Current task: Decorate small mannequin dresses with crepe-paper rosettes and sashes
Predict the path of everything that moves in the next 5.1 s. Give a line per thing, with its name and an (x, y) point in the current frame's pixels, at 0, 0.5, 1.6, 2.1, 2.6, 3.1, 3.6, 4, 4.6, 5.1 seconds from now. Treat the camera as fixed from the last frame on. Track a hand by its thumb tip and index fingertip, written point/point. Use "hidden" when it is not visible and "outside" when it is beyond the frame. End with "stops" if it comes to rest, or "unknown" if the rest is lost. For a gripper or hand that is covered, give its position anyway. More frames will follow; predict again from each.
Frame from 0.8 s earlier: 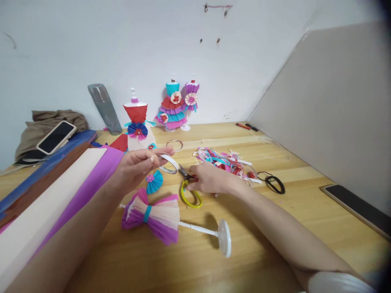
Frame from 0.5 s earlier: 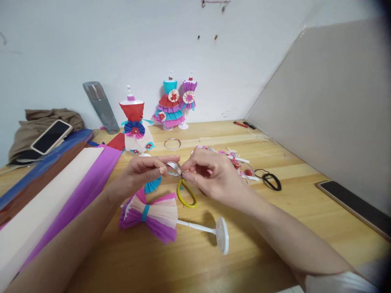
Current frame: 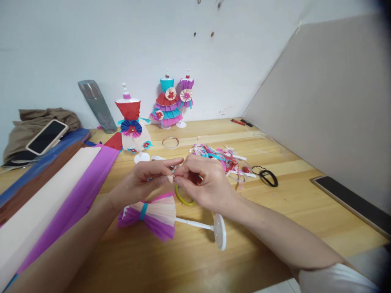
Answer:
thin white tape roll: (175, 169) (171, 167) (167, 165) (167, 160) (173, 162) (174, 165) (175, 164) (177, 166) (178, 169) (179, 160)
small cream crepe-paper rosette: (170, 178) (164, 171) (156, 164) (153, 162) (151, 164) (143, 159) (148, 164) (148, 165) (146, 167) (130, 161)
left hand: (169, 178)/(179, 181) (165, 171)/(170, 176) (158, 164)/(162, 169) (157, 162)/(158, 169) (155, 162)/(156, 168) (145, 159)/(148, 163) (152, 161)/(157, 165) (153, 161)/(155, 166) (152, 165)/(154, 170) (138, 158)/(139, 167)
right hand: (176, 176)/(178, 183) (206, 149)/(209, 159) (191, 150)/(187, 151) (187, 170)/(174, 162) (186, 164)/(182, 167) (188, 166)/(186, 166) (187, 165)/(185, 166) (193, 166)/(189, 168) (194, 165)/(191, 165) (195, 159)/(191, 159)

